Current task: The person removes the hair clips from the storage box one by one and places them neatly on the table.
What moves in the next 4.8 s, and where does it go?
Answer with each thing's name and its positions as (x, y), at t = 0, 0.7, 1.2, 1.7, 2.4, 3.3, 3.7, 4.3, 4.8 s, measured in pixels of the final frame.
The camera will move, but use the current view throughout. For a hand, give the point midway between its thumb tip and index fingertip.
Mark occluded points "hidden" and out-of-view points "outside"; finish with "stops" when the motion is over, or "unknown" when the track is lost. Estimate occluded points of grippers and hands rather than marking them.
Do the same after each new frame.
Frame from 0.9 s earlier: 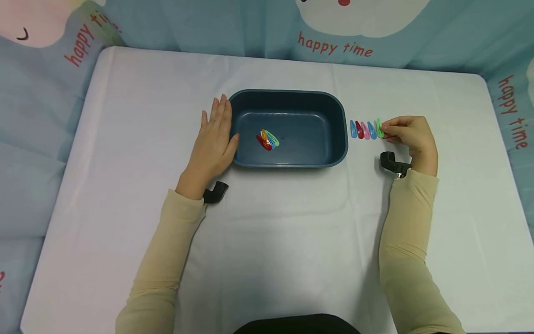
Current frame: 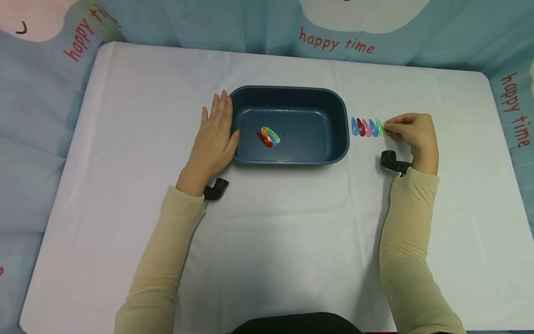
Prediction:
right hand: (381, 124) (385, 121) (382, 114) (375, 110) (359, 111) (325, 110) (305, 110) (280, 110) (273, 117)

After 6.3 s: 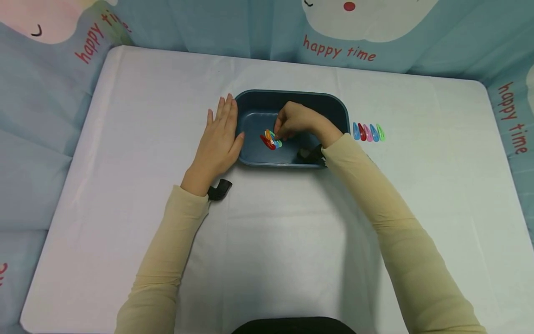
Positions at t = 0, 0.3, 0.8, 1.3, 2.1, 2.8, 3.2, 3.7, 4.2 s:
green hair clip: (275, 138) (276, 138) (277, 138) (277, 137) (280, 133) (292, 126) (300, 128) (311, 127) (324, 127)
right hand: (270, 135) (270, 136) (270, 137) (271, 136) (273, 130) (287, 124) (296, 124) (307, 125) (320, 125)

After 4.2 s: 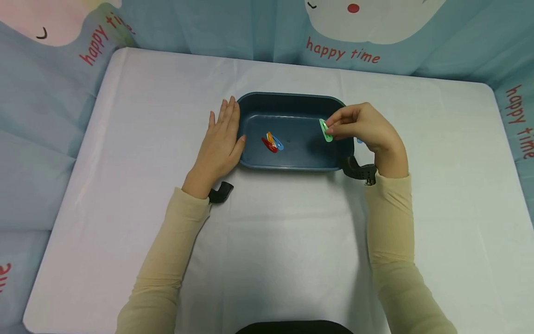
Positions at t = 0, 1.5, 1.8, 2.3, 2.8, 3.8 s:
green hair clip: (326, 130) (352, 128) (358, 127) (370, 126) (378, 126) (385, 127)
right hand: (323, 129) (350, 125) (356, 124) (368, 122) (377, 122) (385, 126)

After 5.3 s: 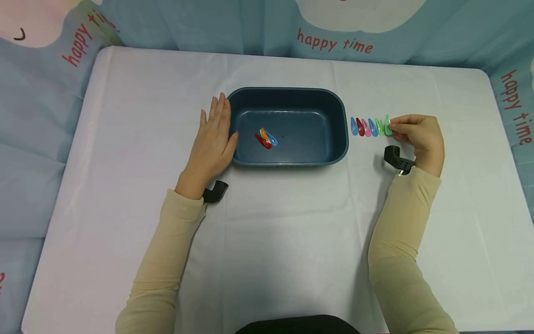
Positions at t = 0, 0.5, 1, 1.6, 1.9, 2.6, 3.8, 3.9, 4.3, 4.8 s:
right hand: (387, 123) (385, 124) (386, 124) (390, 121) (389, 116) (376, 106) (291, 111) (285, 112) (274, 120) (268, 132)

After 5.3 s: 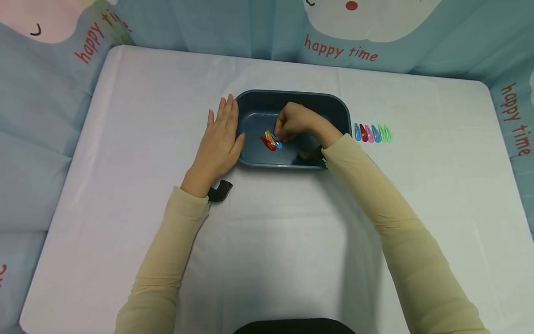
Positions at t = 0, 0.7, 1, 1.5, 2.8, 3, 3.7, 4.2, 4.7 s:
blue hair clip: (277, 140) (277, 139) (277, 137) (277, 134) (314, 122) (325, 124) (361, 120) (374, 121) (386, 122)
right hand: (271, 136) (272, 136) (273, 134) (272, 130) (313, 122) (323, 124) (361, 121) (374, 120) (387, 122)

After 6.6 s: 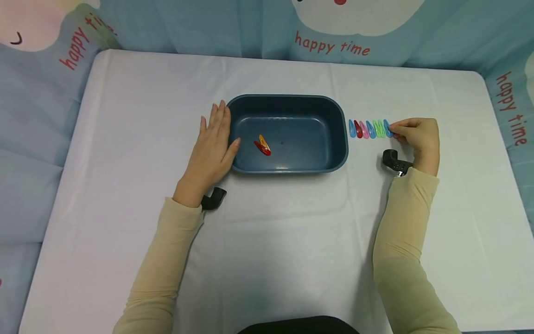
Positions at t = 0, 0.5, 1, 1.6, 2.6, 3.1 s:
right hand: (386, 127) (390, 127) (392, 122) (388, 119) (371, 111) (346, 112)

